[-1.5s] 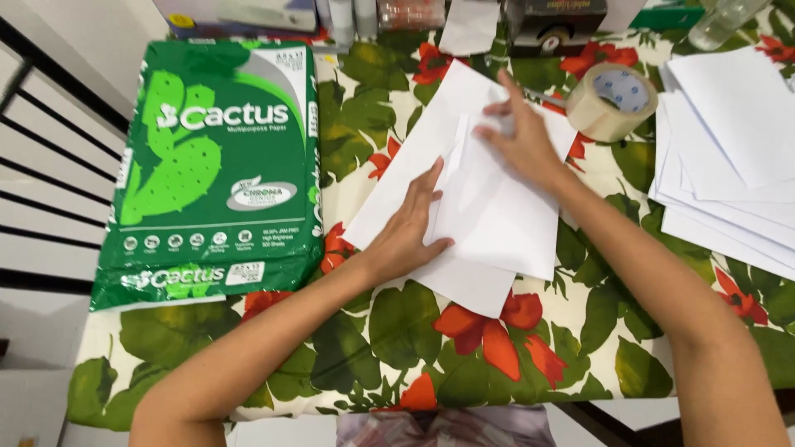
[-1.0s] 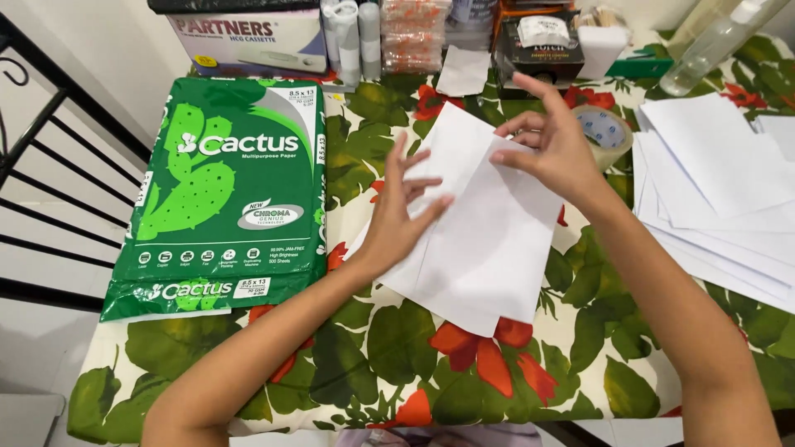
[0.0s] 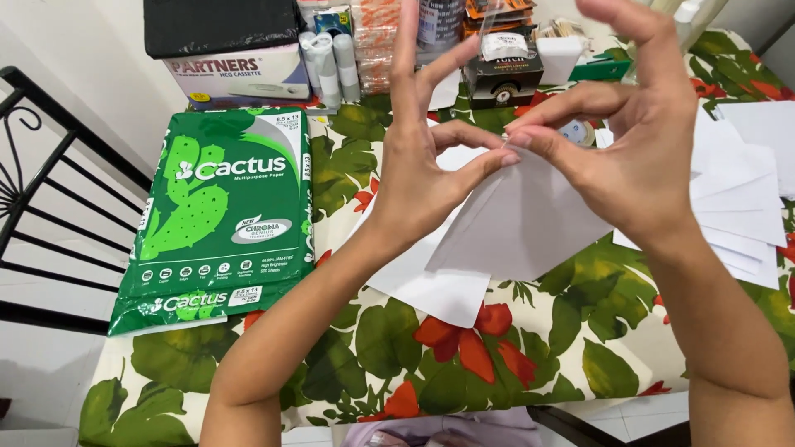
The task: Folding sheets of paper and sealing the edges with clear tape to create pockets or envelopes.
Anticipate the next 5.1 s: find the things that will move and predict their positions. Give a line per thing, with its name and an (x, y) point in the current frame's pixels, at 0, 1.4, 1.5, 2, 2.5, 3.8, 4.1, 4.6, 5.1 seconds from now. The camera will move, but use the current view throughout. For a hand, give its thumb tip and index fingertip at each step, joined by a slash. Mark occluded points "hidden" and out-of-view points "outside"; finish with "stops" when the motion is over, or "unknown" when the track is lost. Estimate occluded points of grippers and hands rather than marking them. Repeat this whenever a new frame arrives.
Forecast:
folded white paper sheet: (522, 217) (614, 181) (605, 170) (501, 184) (472, 197) (498, 178) (494, 190) (499, 193) (525, 195)
left hand: (522, 152)/(410, 18) (479, 217)/(471, 123) (466, 215)/(454, 125) (420, 179)/(354, 97) (467, 148)/(377, 28) (424, 134)/(295, 15) (427, 144)/(304, 31) (422, 151)/(303, 42) (491, 146)/(463, 16)
right hand: (501, 131)/(579, 17) (652, 47)/(682, 36) (662, 37)/(699, 11) (623, 85)/(674, 19) (464, 146)/(510, 20) (573, 105)/outside (592, 106)/(639, 72) (591, 112)/(761, 7) (558, 121)/(759, 15)

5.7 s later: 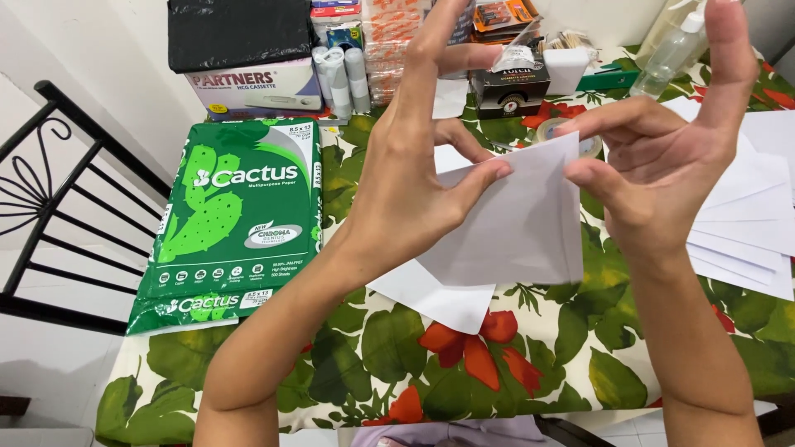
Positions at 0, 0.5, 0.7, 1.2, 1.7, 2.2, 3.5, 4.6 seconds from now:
folded white paper sheet: (515, 217) (519, 220) (520, 220) (518, 253) (521, 242) (523, 249) (506, 240) (518, 243)
left hand: (509, 158)/(459, 5) (516, 164)/(482, 52) (516, 177)/(487, 69) (506, 205)/(482, 118) (509, 211)/(483, 134) (512, 211)/(488, 133) (496, 185)/(461, 90) (542, 156)/(534, 54)
right hand: (563, 163)/(725, 17) (530, 174)/(717, 28) (539, 172)/(730, 36) (556, 234)/(708, 60) (556, 219)/(712, 63) (559, 222)/(680, 55) (546, 189)/(681, 39) (527, 170)/(669, 48)

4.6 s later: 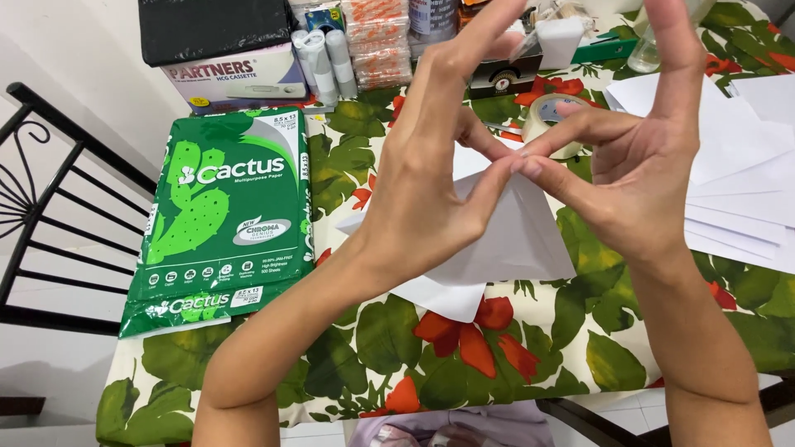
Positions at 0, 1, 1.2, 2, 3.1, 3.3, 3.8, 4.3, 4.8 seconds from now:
folded white paper sheet: (503, 232) (464, 233) (452, 229) (384, 196) (427, 212) (418, 218) (389, 182) (389, 182) (349, 130)
left hand: (525, 138)/(508, 22) (480, 142)/(470, 25) (470, 128)/(432, 11) (351, 79)/(279, 3) (413, 132)/(353, 38) (399, 113)/(317, 33) (343, 76)/(263, 27) (338, 71)/(266, 33) (289, 54)/(221, 41)
right hand: (514, 152)/(664, 8) (481, 169)/(606, 16) (473, 163)/(595, 18) (477, 208)/(509, 96) (423, 160)/(428, 41) (415, 143)/(430, 22) (462, 170)/(485, 44) (491, 184)/(502, 89) (518, 161)/(553, 83)

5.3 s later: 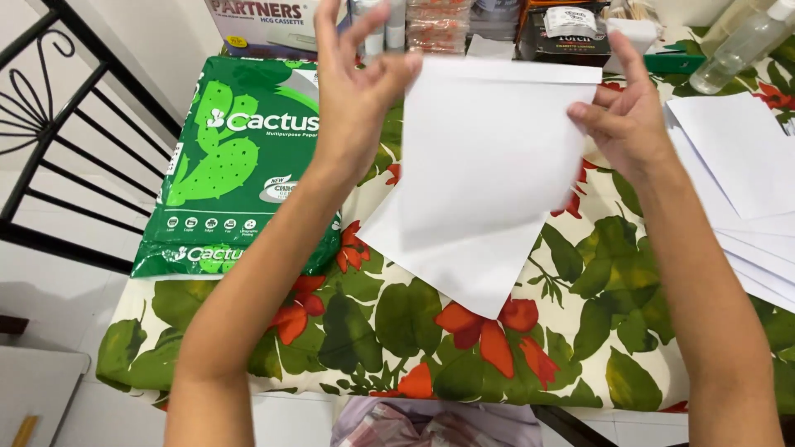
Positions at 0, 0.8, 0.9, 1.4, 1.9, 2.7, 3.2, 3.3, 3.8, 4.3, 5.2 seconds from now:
folded white paper sheet: (491, 161) (499, 205) (492, 203) (492, 196) (494, 191) (497, 193) (497, 192) (498, 192) (499, 192) (503, 195) (497, 219)
left hand: (420, 63)/outside (427, 226)/(415, 158) (436, 219)/(428, 147) (441, 240)/(446, 159) (442, 238)/(456, 168) (447, 235)/(466, 181) (445, 239)/(467, 182) (445, 235)/(466, 182) (451, 233)/(473, 189) (455, 230)/(464, 174) (472, 158)/(426, 105)
right hand: (571, 110)/(614, 36) (483, 194)/(511, 116) (479, 223)/(503, 145) (472, 243)/(505, 156) (466, 248)/(490, 164) (462, 241)/(492, 169) (459, 238)/(483, 174) (459, 238)/(481, 177) (460, 234)/(478, 181) (461, 241)/(486, 172) (516, 154)/(593, 78)

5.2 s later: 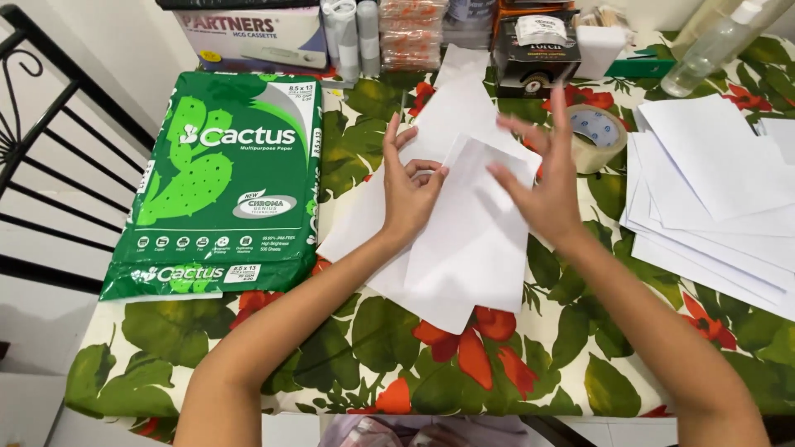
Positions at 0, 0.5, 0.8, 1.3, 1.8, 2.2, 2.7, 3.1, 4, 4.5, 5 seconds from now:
folded white paper sheet: (470, 230) (457, 221) (455, 228) (458, 227) (456, 225) (449, 218) (447, 222) (448, 224) (459, 227) (487, 224) (492, 213)
left hand: (443, 169)/(395, 118) (403, 150)/(378, 132) (405, 155)/(376, 134) (406, 165)/(375, 136) (404, 157)/(379, 137) (396, 109)/(399, 114) (424, 126)/(414, 113) (416, 119)/(402, 94) (441, 142)/(380, 78) (473, 139)/(401, 56) (482, 141)/(401, 41)
right hand: (481, 166)/(550, 91) (413, 126)/(431, 66) (394, 131)/(407, 73) (405, 127)/(425, 77) (422, 84)/(462, 38) (427, 108)/(493, 22) (439, 126)/(508, 51) (441, 141)/(490, 54) (453, 145)/(483, 66) (482, 137)/(540, 13) (496, 130)/outside

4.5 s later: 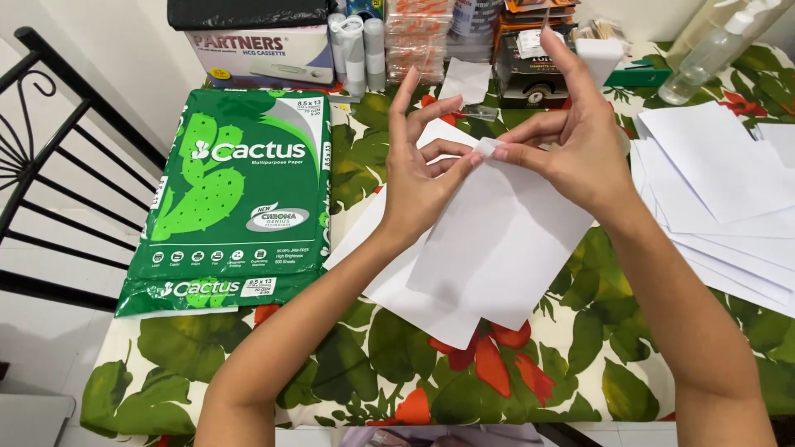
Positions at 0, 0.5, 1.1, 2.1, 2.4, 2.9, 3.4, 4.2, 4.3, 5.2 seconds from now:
folded white paper sheet: (499, 236) (505, 226) (499, 222) (499, 224) (501, 221) (544, 204) (487, 223) stops
left hand: (483, 154)/(410, 75) (494, 156)/(413, 62) (492, 157)/(414, 66) (485, 151)/(405, 62) (489, 156)/(406, 66) (472, 215)/(420, 138) (436, 249)/(412, 182) (432, 263)/(418, 185) (431, 266)/(415, 186) (424, 268)/(419, 187)
right hand: (491, 151)/(546, 33) (507, 145)/(564, 11) (500, 149)/(571, 23) (503, 144)/(596, 16) (496, 142)/(579, 9) (540, 93)/(600, 39) (462, 143)/(484, 94) (453, 155)/(484, 104) (465, 143)/(483, 112) (441, 249)/(445, 249)

